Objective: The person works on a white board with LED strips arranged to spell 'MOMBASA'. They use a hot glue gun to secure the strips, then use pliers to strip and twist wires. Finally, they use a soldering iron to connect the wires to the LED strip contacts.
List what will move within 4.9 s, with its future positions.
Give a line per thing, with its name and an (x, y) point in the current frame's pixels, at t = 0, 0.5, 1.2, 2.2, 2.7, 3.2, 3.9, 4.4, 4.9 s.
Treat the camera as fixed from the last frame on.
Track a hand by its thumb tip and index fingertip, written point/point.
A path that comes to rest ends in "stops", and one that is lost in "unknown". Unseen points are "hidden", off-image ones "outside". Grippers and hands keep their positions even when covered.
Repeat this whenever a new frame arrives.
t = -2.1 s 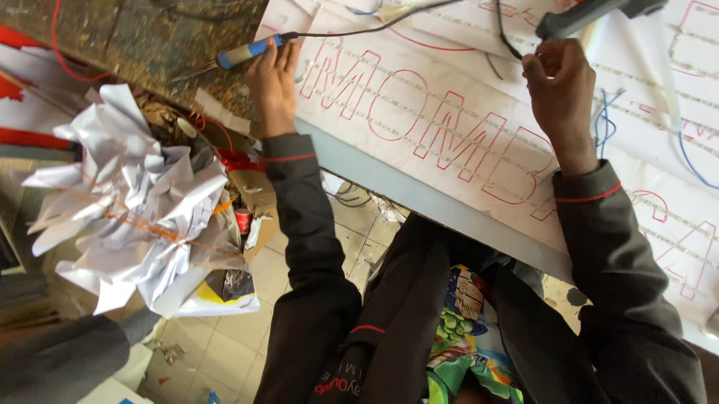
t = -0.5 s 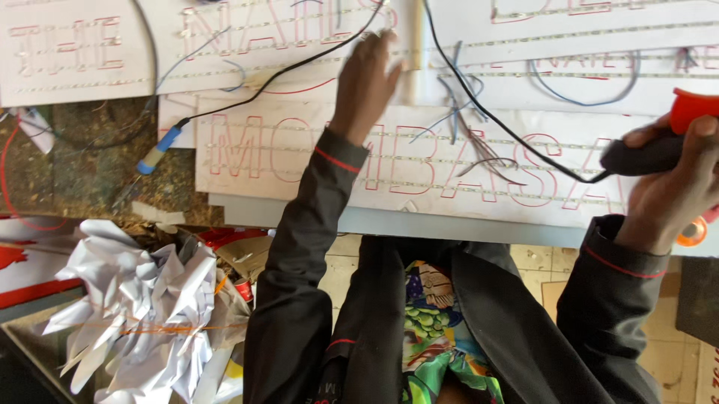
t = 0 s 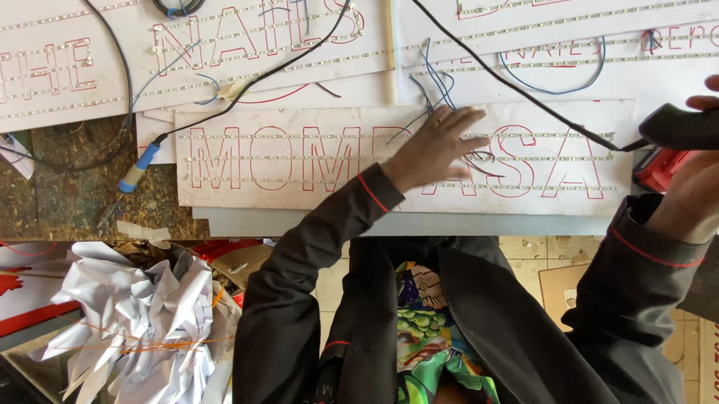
black and orange hot glue gun: (671, 130) (697, 131) (717, 45) outside outside outside stops
bunch of short blue and brown wires: (449, 123) (444, 89) (437, 78) (428, 77) (429, 80) (446, 98) (429, 96) (420, 112) (425, 94)
left hand: (469, 176)/(488, 139) (442, 84)/(441, 92) (443, 117)/(444, 105) (439, 105)/(425, 91) (419, 100)/(431, 85) (426, 119)/(433, 105) (401, 113)/(401, 111) (411, 134)/(419, 137) (425, 85)/(422, 72)

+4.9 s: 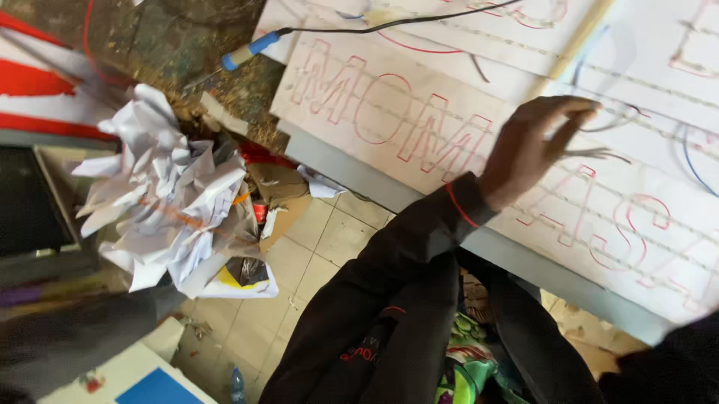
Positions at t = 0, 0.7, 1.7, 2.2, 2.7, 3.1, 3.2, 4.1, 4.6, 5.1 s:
orange-handled pliers: hidden (590, 178) (576, 187) (651, 196) (635, 187) (623, 181) (610, 177) (613, 174) (596, 176) (586, 169)
bunch of short blue and brown wires: (595, 135) (577, 141) stops
short blue wire: hidden (530, 149) (579, 156) (626, 122) (581, 109) (554, 101) (565, 129) (582, 154) (574, 157) (580, 155)
left hand: (587, 120)/(594, 105) (574, 150)/(573, 143) (589, 182)/(602, 175) (597, 165)/(629, 178) (572, 196)/(600, 207) (532, 111)/(541, 124) (537, 119)/(557, 128) (572, 147)/(590, 152) (555, 140)/(571, 151) (569, 162)/(574, 168)
right hand: (710, 108)/(676, 107) (570, 184)/(567, 171) (549, 193)/(552, 204) (636, 161)/(635, 169) outside (599, 182)/(587, 193) (587, 175)/(580, 183) (587, 171)/(595, 172) (573, 173)/(588, 172) (570, 171)/(579, 173)

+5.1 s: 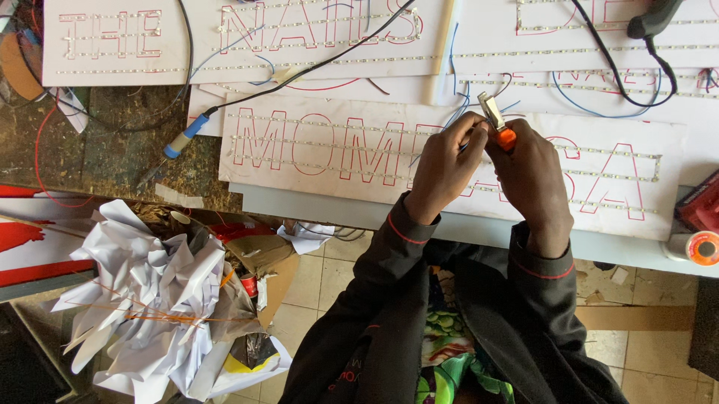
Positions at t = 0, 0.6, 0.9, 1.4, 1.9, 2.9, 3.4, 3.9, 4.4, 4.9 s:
orange-handled pliers: (502, 132) (536, 130) (607, 113) (704, 102) (604, 118) (573, 122) (540, 140) (551, 136) (544, 135) (536, 136)
short blue wire: (485, 120) (481, 157) (585, 94) (422, 64) (428, 70) (440, 82) stops
short brown wire: hidden hidden hidden hidden hidden (461, 71) (463, 74) (466, 88) (498, 85) (484, 77)
left hand: (482, 129)/(489, 134) (526, 156)/(556, 141) (530, 83)/(571, 52) (437, 85)/(442, 83) (444, 83)/(446, 62) (458, 100)/(459, 90) (490, 106)/(492, 96) (498, 108)/(504, 101) (507, 117)/(506, 102) (496, 106)/(502, 88)
right hand: (490, 138)/(499, 138) (506, 143)/(524, 155) (591, 99)/(617, 123) (683, 91)/(673, 108) (583, 122)/(583, 133) (552, 121)/(558, 146) (487, 131)/(501, 124) (505, 120)/(507, 125) (506, 128)/(503, 138) (499, 129)/(494, 134)

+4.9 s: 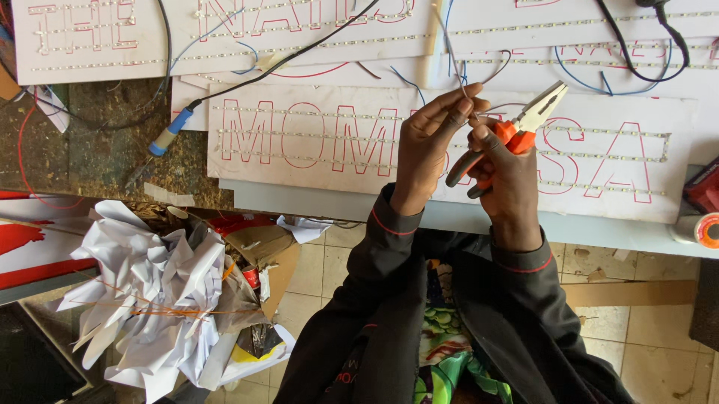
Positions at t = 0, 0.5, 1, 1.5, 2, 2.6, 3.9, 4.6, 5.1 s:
orange-handled pliers: (515, 135) (513, 121) (519, 131) (527, 121) (521, 105) outside (534, 31) stops
short brown wire: (458, 73) (467, 77) (480, 107) (481, 114) (462, 71) (432, 70) (492, 150) (486, 143) (474, 125)
left hand: (471, 105)/(477, 84) (448, 106)/(468, 115) (464, 133)/(457, 154) (477, 163)/(473, 121) (473, 82)/(517, 63) (437, 66)/(460, 26) (490, 157)/(503, 161) (483, 145)/(487, 133) (469, 132)/(467, 129)
right hand: (477, 127)/(473, 131) (492, 129)/(507, 126) (497, 138)/(507, 155) (507, 127)/(522, 151) (488, 108)/(499, 136) (519, 0)/(533, 32) (491, 150)/(499, 147) (492, 136)/(503, 143) (523, 138)/(527, 151)

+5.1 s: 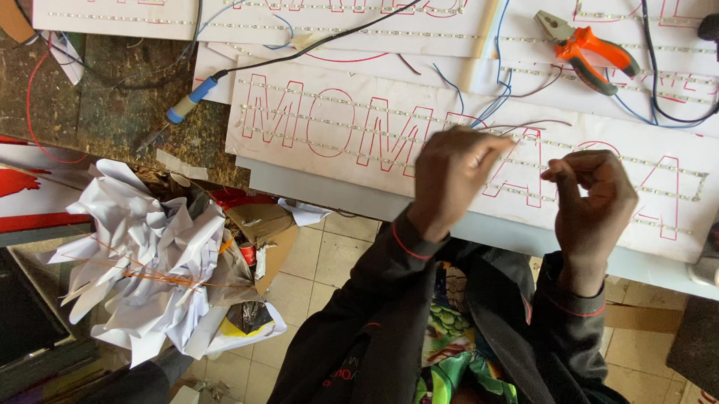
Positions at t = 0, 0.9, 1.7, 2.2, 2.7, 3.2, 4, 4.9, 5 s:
bunch of short blue and brown wires: (500, 109) (502, 116) (527, 94) stops
short blue wire: (452, 85) (452, 85) (458, 98) (419, 109) (459, 106) (476, 125) (495, 137) (460, 133) (465, 129)
left hand: (505, 147)/(504, 145) (448, 134)/(446, 133) (430, 90)/(436, 86) (376, 99)/(394, 92) (451, 117)/(468, 100) (474, 127)/(476, 124) (491, 133)/(494, 132) (481, 129)/(472, 127) (482, 127)/(479, 122)
right hand: (556, 161)/(558, 174) (511, 146)/(510, 130) (528, 110)/(544, 89) (431, 117)/(436, 103) (458, 111)/(462, 110) (483, 122)/(484, 128) (504, 128)/(504, 135) (517, 125)/(511, 132) (505, 123)/(505, 130)

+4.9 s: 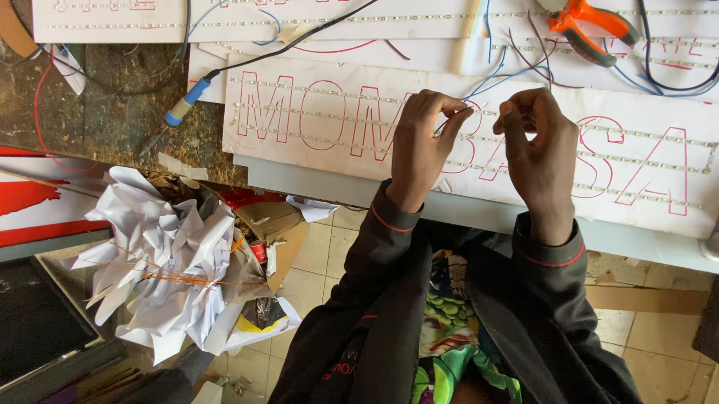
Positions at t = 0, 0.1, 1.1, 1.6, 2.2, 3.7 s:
short blue wire: (452, 118) (456, 113) (485, 114) (492, 120) (492, 123) hidden
left hand: (472, 112)/(463, 110) (472, 109)/(469, 104) (483, 122)/(489, 104) (483, 132)/(492, 118) (481, 132)/(481, 127) (404, 116)/(405, 105)
right hand: (508, 105)/(503, 113) (495, 104)/(496, 111) (504, 104)/(501, 111) (501, 114)/(508, 118) (501, 111)/(509, 127) (247, 124)/(254, 126)

